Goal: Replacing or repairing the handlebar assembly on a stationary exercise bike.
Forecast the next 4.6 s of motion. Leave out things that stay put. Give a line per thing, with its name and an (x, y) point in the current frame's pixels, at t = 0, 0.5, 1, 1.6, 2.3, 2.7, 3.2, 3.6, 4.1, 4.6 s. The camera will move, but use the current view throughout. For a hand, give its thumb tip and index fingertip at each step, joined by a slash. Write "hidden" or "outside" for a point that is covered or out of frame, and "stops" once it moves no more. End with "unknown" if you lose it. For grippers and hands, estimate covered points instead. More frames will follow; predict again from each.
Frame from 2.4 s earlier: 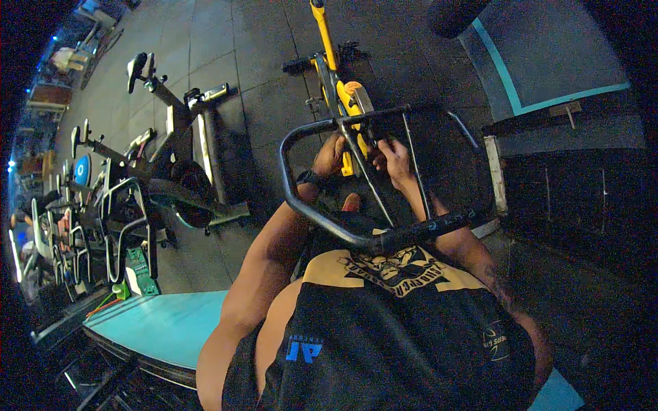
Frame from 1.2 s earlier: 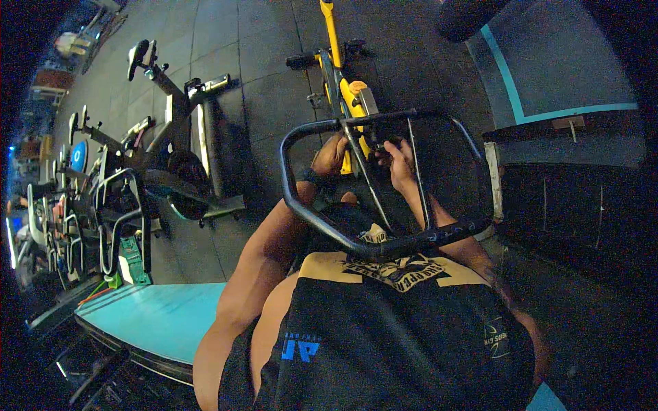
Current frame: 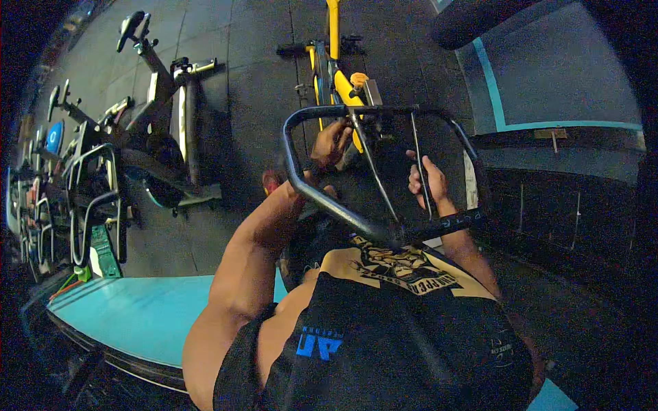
left hand: (350, 130)/(351, 124) (353, 130)/(352, 126) (358, 132)/(356, 125) (350, 125)/(355, 127) (351, 129)/(353, 128) (348, 121)/(360, 130) (345, 107)/(356, 121) stops

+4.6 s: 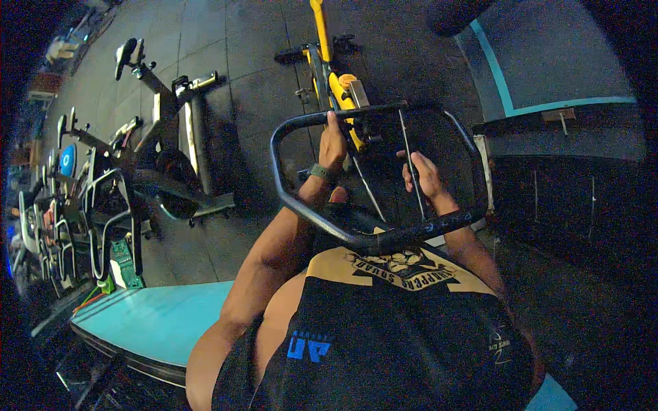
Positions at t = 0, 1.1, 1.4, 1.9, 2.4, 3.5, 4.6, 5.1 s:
left hand: (330, 114)/(349, 128) (334, 131)/(341, 133) (333, 135)/(336, 138) (330, 146)/(332, 135) (337, 138)/(337, 131) (357, 136)/(349, 140) (356, 137)/(355, 134) (356, 135)/(355, 133)

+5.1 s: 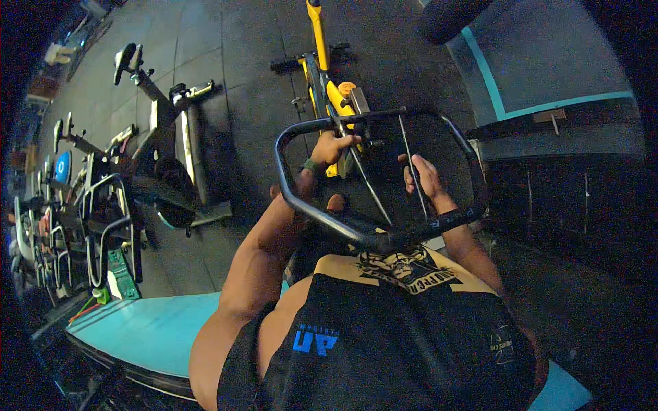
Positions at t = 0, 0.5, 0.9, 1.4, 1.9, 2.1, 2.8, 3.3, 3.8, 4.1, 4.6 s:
black loop handlebar assembly: (382, 173) (383, 175) (401, 189) (400, 196) (383, 197) (382, 203) (378, 193) (373, 189) (376, 190) stops
left hand: (356, 141)/(355, 139) (328, 149)/(328, 144) (238, 163)/(235, 157) (259, 131)/(261, 125) (321, 146)/(333, 136) (322, 152)/(336, 143) (325, 144)/(324, 134) (317, 138)/(333, 115) (316, 140)/(335, 113) (314, 139)/(333, 116) (316, 143)/(336, 121)
right hand: (415, 157)/(400, 161) (421, 164)/(409, 163) (488, 202)/(481, 194) (490, 237)/(489, 230) (373, 233)/(374, 230) unknown

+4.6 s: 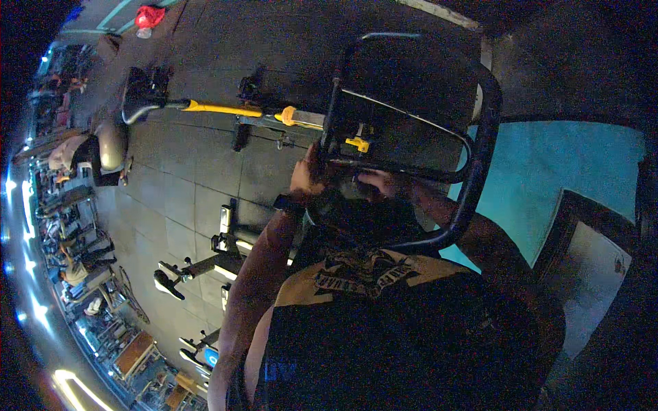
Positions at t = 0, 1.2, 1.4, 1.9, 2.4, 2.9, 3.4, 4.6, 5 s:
black loop handlebar assembly: (407, 140) (415, 139) (418, 144) (419, 144) (419, 142) (416, 142) (412, 138) (407, 138) (392, 134)
left hand: (328, 172)/(317, 141) (326, 171)/(334, 168) (331, 172)/(337, 166) (327, 178)/(334, 170) (331, 172)/(342, 163) (332, 165)/(338, 145) (333, 162)/(332, 148) (335, 160)/(325, 150) (328, 162)/(319, 153)

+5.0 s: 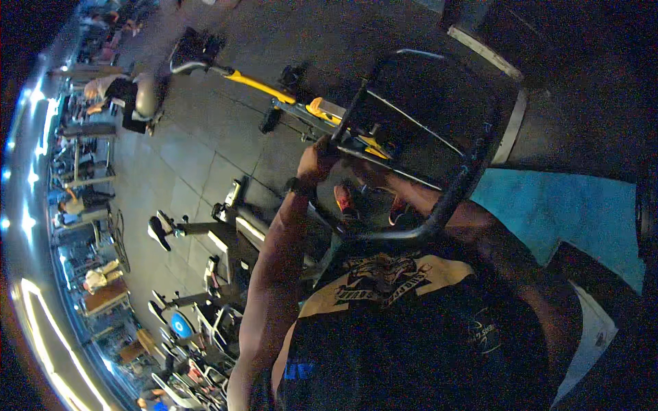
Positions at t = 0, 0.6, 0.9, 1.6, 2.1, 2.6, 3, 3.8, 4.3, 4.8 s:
black loop handlebar assembly: (407, 146) (415, 144) (420, 147) (418, 148) (419, 149) (420, 150) (425, 148) (432, 155) (428, 151) (419, 147)
left hand: (342, 154)/(336, 144) (341, 151)/(342, 141) (341, 153)/(343, 147) (341, 163)/(337, 156) (344, 160)/(338, 154) (330, 158)/(337, 147) (344, 148)/(348, 145) (343, 147)/(353, 138) (341, 156)/(345, 139) (347, 148)/(347, 143)
right hand: (350, 163)/(351, 151) (355, 172)/(355, 157) (361, 169)/(355, 158) (360, 160)/(348, 163) (365, 157)/(341, 157) (352, 176)/(362, 166) (355, 161)/(359, 156) (368, 158)/(355, 152) (373, 165)/(363, 163) (366, 167)/(358, 165)

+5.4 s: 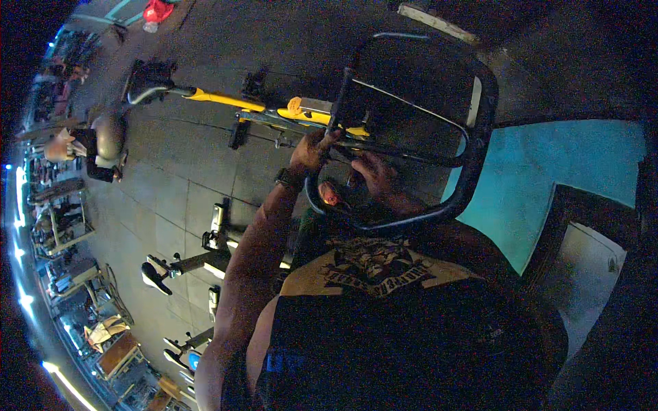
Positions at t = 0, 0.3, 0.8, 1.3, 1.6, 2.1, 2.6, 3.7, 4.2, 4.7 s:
black loop handlebar assembly: (409, 127) (406, 127) (410, 127) (409, 128) (409, 128) (414, 125) (405, 125) (362, 116) (370, 120) (341, 116)
left hand: (337, 139)/(335, 135) (332, 143)/(331, 135) (336, 148)/(335, 136) (336, 147)/(337, 139) (335, 149)/(337, 135) (333, 162)/(329, 152) (310, 182)/(316, 181) (304, 150)/(318, 146) (321, 131)/(322, 120) (290, 127)/(290, 118)
right hand: (356, 162)/(357, 156) (357, 161)/(351, 158) (363, 154)/(355, 152) (357, 156)/(352, 155) (355, 150)/(346, 151) (372, 151)/(362, 148) (437, 103)/(427, 111) (397, 91)/(384, 84) (416, 100)/(408, 85) (377, 93)/(369, 80)

